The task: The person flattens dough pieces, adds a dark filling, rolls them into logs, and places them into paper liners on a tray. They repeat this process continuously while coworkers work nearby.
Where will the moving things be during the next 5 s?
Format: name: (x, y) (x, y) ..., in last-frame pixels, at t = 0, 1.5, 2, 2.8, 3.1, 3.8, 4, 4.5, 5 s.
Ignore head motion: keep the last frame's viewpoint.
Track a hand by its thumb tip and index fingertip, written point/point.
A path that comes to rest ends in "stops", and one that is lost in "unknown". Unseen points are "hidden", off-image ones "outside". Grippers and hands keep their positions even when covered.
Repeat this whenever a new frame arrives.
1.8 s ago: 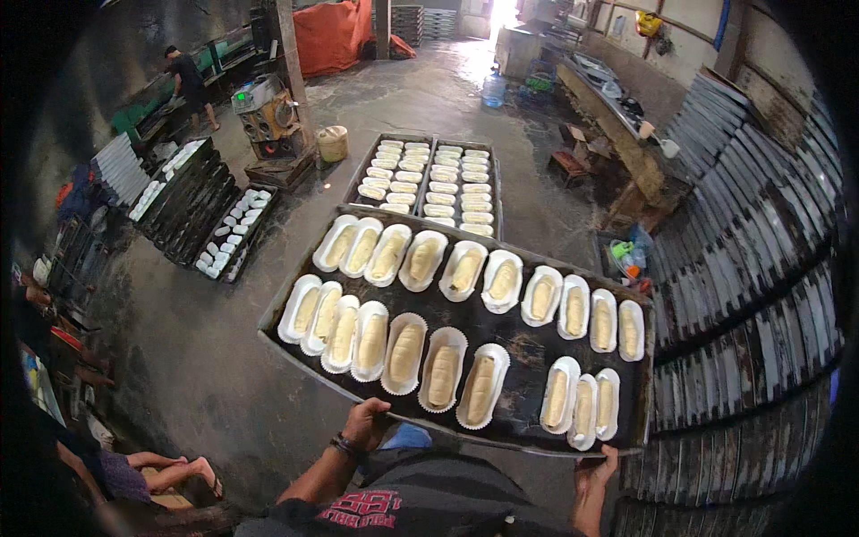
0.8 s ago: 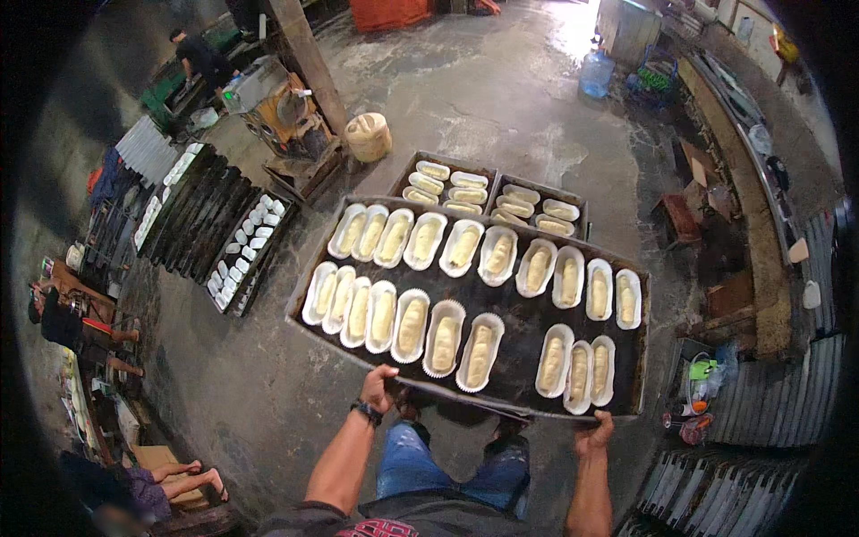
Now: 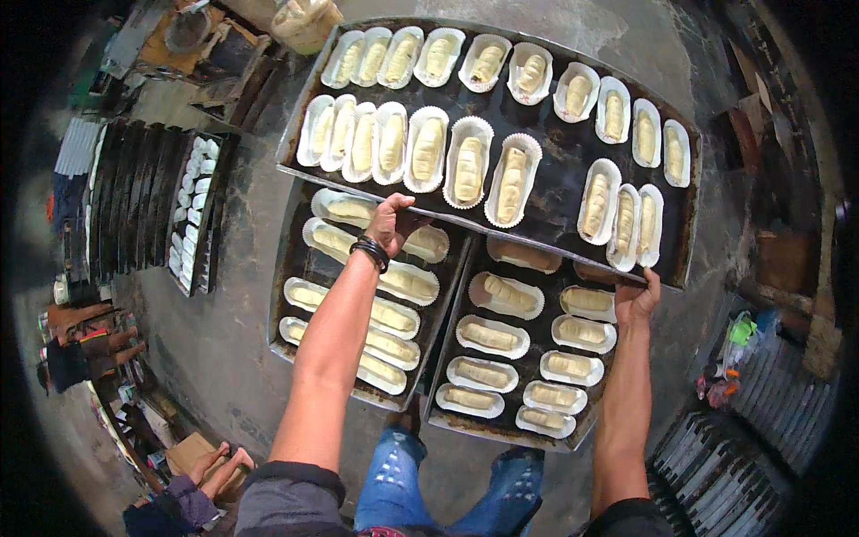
dark metal baking tray: (494, 141) (544, 108) stops
paper liner with dough log: (648, 226) (660, 209) (700, 225) stops
paper liner with dough log: (624, 227) (628, 202) (654, 212) (677, 212) stops
paper liner with dough log: (597, 201) (593, 170) (614, 174) (642, 191) (654, 204) stops
paper liner with dough log: (513, 180) (594, 178) (594, 178) (601, 176) (601, 173) (619, 181) stops
paper liner with dough log: (468, 162) (547, 157) (547, 157) (536, 148) (541, 162) (572, 165) (585, 167) stops
paper liner with dough log: (427, 149) (479, 120) (479, 120) (479, 120) (473, 123) (517, 139) (520, 131) (528, 140) (536, 146)
paper liner with dough log: (391, 142) (438, 111) (438, 111) (438, 111) (438, 111) (438, 111) (440, 113) (478, 134) (489, 134)
paper liner with dough log: (362, 141) (407, 109) (407, 109) (407, 109) (407, 109) (407, 109) (407, 107) (439, 118) (444, 121)
paper liner with dough log: (340, 133) (381, 98) (381, 98) (381, 98) (381, 98) (381, 98) (381, 98) (381, 98) (398, 108)
left hand: (407, 194)/(417, 195) (620, 236)/(635, 185) (630, 223)/(653, 183) (580, 188)/(592, 137) (454, 141)/(471, 94) (500, 169)/(532, 120) (425, 131)/(440, 85) (425, 156)/(456, 107) (414, 158)/(409, 143)
right hand: (650, 264)/(641, 252) (664, 210)/(666, 205) (662, 203)/(663, 195) (621, 190)/(625, 175) (558, 169)/(568, 160) (561, 164)/(566, 153) (474, 124)/(488, 114) (490, 154)/(507, 134) (558, 370)/(565, 360)

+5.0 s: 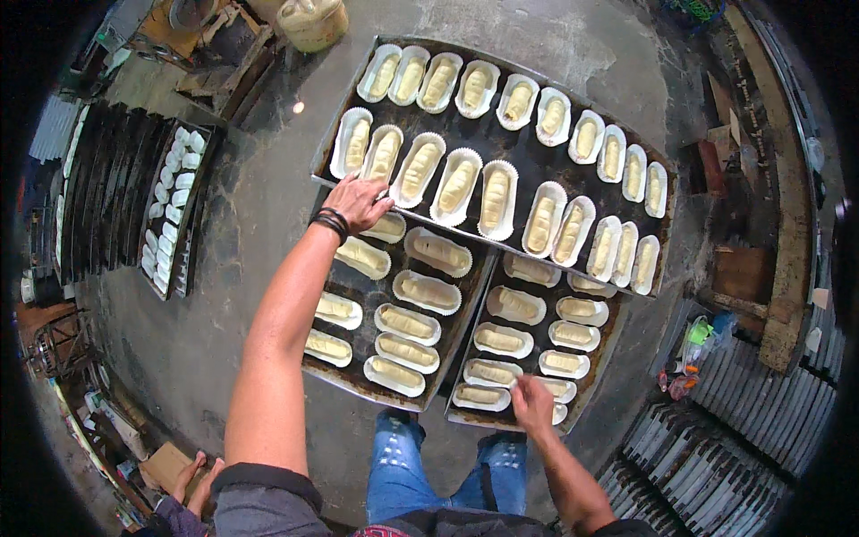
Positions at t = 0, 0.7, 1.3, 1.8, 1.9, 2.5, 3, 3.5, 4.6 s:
left hand: (391, 201)/(385, 185) (343, 236)/(323, 213) (447, 487)/(443, 481) (482, 492)/(482, 486) (491, 499)/(493, 495) (464, 516)/(471, 507) (440, 533)/(445, 525) outside outside
right hand: (512, 387)/(518, 378) (544, 459)/(548, 450) (650, 393)/(649, 388) (555, 323)/(559, 312) (519, 348)/(525, 337) (401, 428)/(406, 422) (299, 505)/(302, 501) outside outside

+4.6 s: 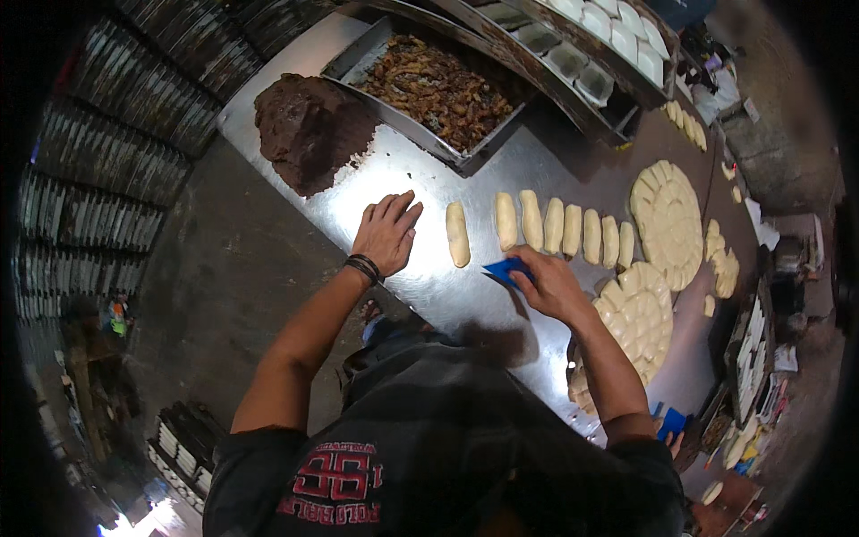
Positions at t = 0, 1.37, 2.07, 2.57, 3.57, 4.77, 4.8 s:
blue plastic dough scraper: (506, 271) (513, 219) (504, 202) (535, 173) (553, 233) (574, 194) (583, 194)
left hand: (408, 235)/(417, 208) (398, 228)/(408, 209) (395, 225)/(404, 207) (393, 225)/(401, 207) (395, 226)/(402, 207) (389, 231)/(395, 211) (389, 230)/(395, 210)
right hand: (512, 280)/(516, 267) (524, 221)/(520, 208) (512, 207)/(505, 196) (538, 180)/(535, 163) (560, 241)/(556, 229) (582, 202)/(579, 186) (587, 206)/(584, 189)

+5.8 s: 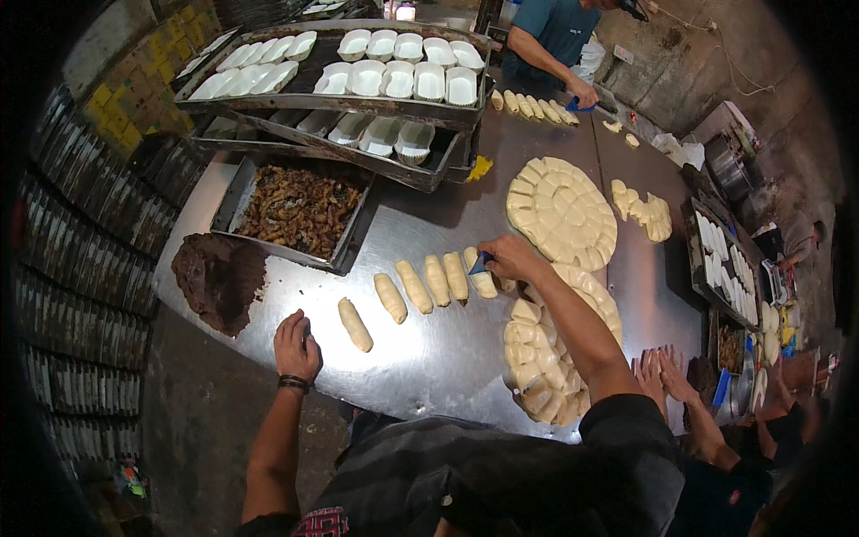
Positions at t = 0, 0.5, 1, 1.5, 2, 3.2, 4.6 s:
blue plastic dough scraper: (481, 263) (475, 234) (512, 240) (523, 263) (505, 265) (442, 355) (434, 362)
left hand: (309, 340)/(306, 321) (307, 341)/(303, 322) (306, 340)/(303, 322) (307, 341)/(304, 321) (314, 334)/(313, 320) (323, 343)/(322, 324) (333, 302)/(335, 283)
right hand: (491, 262)/(481, 251) (485, 244)/(472, 231) (520, 246)/(511, 233) (531, 265)/(527, 255) (514, 262)/(508, 251) (438, 361)/(451, 345) (452, 282)/(472, 260)

